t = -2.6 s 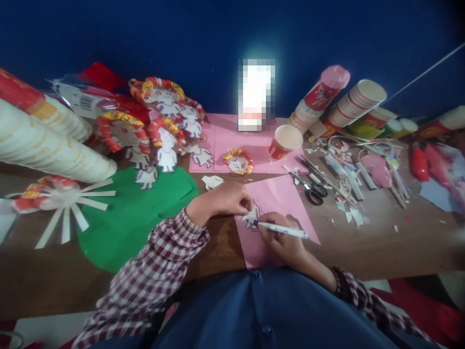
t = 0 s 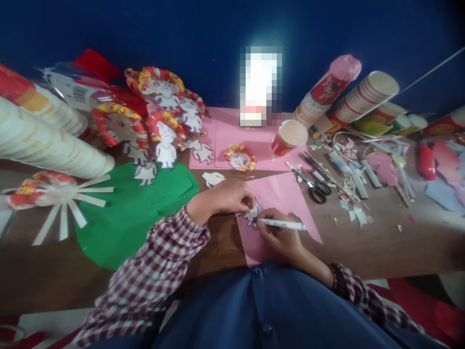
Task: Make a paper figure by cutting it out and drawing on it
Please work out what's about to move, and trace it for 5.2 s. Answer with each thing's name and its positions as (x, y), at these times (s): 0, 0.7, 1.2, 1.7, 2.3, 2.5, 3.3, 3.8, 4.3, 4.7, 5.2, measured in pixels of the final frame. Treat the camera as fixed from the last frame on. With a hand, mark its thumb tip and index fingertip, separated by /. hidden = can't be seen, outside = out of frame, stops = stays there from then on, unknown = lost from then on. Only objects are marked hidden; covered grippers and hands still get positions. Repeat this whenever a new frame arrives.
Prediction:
white marker pen with purple tip: (280, 224) (276, 224) (277, 224) (282, 222) (279, 223) (280, 223) (284, 223) (290, 220) (299, 220) (303, 210) (290, 201)
left hand: (246, 208)/(252, 210) (247, 208)/(252, 210) (246, 208)/(252, 211) (246, 207)/(251, 211) (246, 207)/(251, 212) (246, 207)/(251, 212) (246, 208)/(252, 211) (246, 207)/(252, 211) (250, 200)/(258, 202) (244, 196)/(249, 197) (267, 247)/(269, 245)
right hand: (260, 221)/(259, 222) (257, 221)/(256, 222) (259, 222)/(257, 222) (261, 221)/(261, 222) (261, 221)/(260, 222) (262, 221)/(261, 223) (262, 221)/(263, 222) (266, 219)/(267, 220) (278, 216)/(276, 215) (281, 208)/(278, 209) (273, 198)/(269, 195)

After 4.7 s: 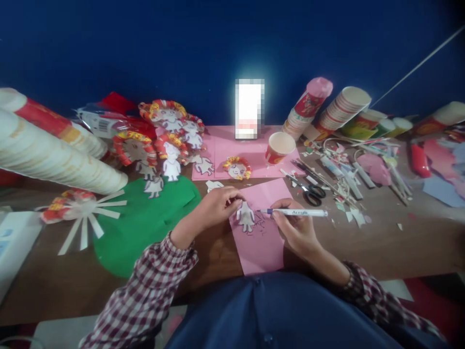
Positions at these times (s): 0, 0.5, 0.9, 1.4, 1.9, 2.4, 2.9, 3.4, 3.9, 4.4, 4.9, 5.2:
white marker pen with purple tip: (294, 211) (283, 205) (279, 204) (279, 204) (279, 204) (280, 207) (268, 204) (268, 202) (263, 205) stops
left hand: (241, 202)/(246, 203) (265, 249)/(267, 247) (275, 257)/(272, 249) (270, 253)/(259, 225) (267, 246)/(256, 222) (270, 253)/(259, 222) (270, 253)/(259, 223) (272, 250)/(258, 224) (271, 251)/(259, 226) stops
right hand: (274, 211)/(272, 212) (267, 202)/(264, 199) (263, 204)/(260, 202) (264, 202)/(260, 202) (262, 202)/(260, 204) (263, 209)/(259, 209) (252, 207)/(252, 207) (253, 206)/(254, 204) (249, 212)/(250, 211) stops

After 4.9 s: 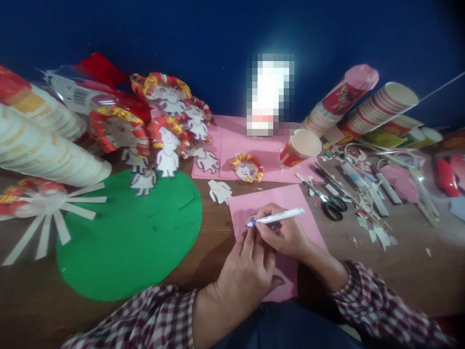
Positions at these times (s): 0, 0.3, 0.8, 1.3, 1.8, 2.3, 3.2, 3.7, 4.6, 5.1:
white marker pen with purple tip: (275, 217) (276, 217) (275, 216) (277, 215) (279, 213) (281, 210) (287, 205) (300, 202) (313, 211) (307, 240)
white paper figure body with purple outline: (251, 224) (252, 225) (252, 224) (252, 224) (253, 223) (256, 222) (259, 221) (267, 224) (276, 234) (287, 251)
left hand: (283, 279)/(269, 243) (283, 278)/(269, 244) (282, 276)/(268, 242) (282, 278)/(268, 244) (283, 276)/(268, 243) (282, 276)/(269, 242) (281, 275)/(273, 239) (282, 268)/(270, 237) (270, 262)/(266, 239) (264, 260)/(263, 229)
right hand: (258, 223)/(259, 223) (258, 223)/(259, 223) (258, 222)/(259, 221) (260, 219)/(260, 220) (261, 217)/(262, 217) (262, 214)/(264, 215) (269, 208)/(273, 210) (280, 202)/(282, 201) (296, 208)/(286, 205) (300, 235)/(286, 225)

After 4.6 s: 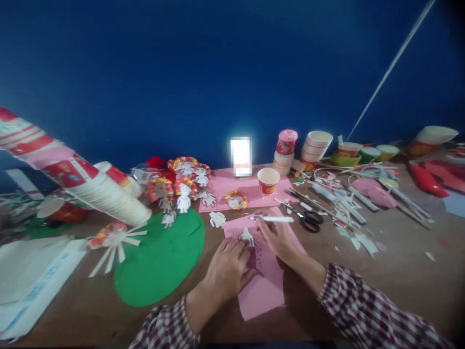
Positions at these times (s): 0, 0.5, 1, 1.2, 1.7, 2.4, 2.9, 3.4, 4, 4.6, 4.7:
white marker pen with purple tip: (272, 219) (278, 245) (276, 253) (278, 253) (279, 257) (279, 255) (280, 252) (281, 249) (280, 245) (277, 245) (276, 246)
left hand: (256, 271)/(253, 252) (247, 265)/(245, 240) (227, 220)/(233, 213) (233, 222)/(236, 214) (230, 216)/(236, 210) (235, 216)/(238, 208) (212, 210)/(219, 202) (236, 240)/(246, 234) (246, 245)/(254, 240) (246, 244)/(251, 235) (245, 244)/(250, 235)
right hand: (257, 217)/(256, 218) (271, 241)/(261, 235) (274, 246)/(262, 242) (276, 247)/(264, 243) (274, 251)/(261, 247) (273, 249)/(263, 245) (275, 246)/(265, 244) (275, 245)/(264, 240) (275, 242)/(264, 238) (271, 241)/(262, 237) (271, 242)/(262, 237)

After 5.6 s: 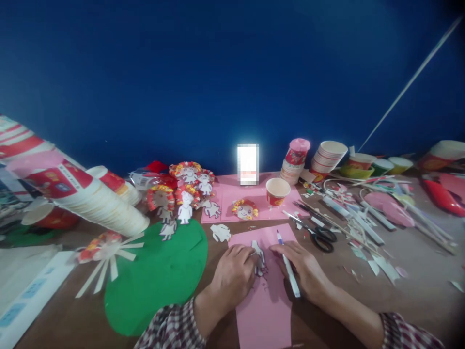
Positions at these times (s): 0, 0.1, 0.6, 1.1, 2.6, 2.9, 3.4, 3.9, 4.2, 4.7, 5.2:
white marker pen with purple tip: (288, 265) (287, 265) (288, 264) (289, 263) (282, 240) (281, 239) (282, 238) (281, 238) (282, 239) (286, 250) (279, 223)
left hand: (253, 267)/(260, 258) (254, 266)/(259, 258) (256, 268)/(260, 259) (255, 268)/(259, 260) (253, 267)/(258, 258) (254, 266)/(258, 258) (253, 265)/(258, 258) (254, 266)/(258, 259) (255, 266)/(259, 258) (236, 229)/(239, 220) (241, 210)/(241, 200)
right hand: (285, 261)/(271, 251) (286, 262)/(271, 252) (283, 259)/(270, 252) (285, 258)/(270, 251) (270, 242)/(271, 245) (268, 241)/(268, 244) (269, 241)/(270, 246) (268, 241)/(269, 245) (267, 240)/(266, 243) (271, 240)/(264, 235) (282, 236)/(269, 227)

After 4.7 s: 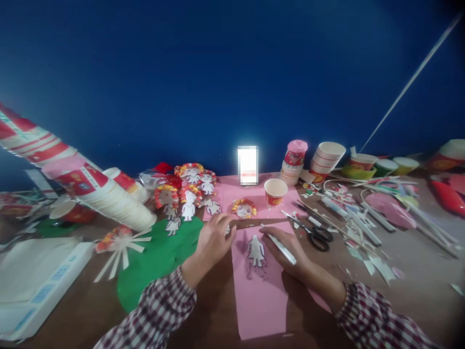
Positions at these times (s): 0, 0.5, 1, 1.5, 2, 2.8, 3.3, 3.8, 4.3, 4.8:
white marker pen with purple tip: (280, 247) (275, 222) (270, 228) (285, 234) (292, 231) (270, 278) stops
paper face with red and yellow woven rim: (242, 209) (246, 211) (242, 216) (240, 226) (257, 230) (254, 228) stops
left hand: (234, 227)/(237, 219) (240, 209)/(241, 200) (237, 212)/(238, 206) (241, 225)/(240, 217) (258, 228)/(254, 221) (254, 228)/(251, 226) (251, 228)/(248, 227) (250, 228)/(246, 229) (249, 229)/(245, 229) (247, 229)/(246, 223)
right hand: (267, 238)/(260, 233) (277, 234)/(265, 225) (276, 235)/(268, 222) (288, 240)/(280, 228) (292, 235)/(283, 224) (277, 279)/(258, 264) stops

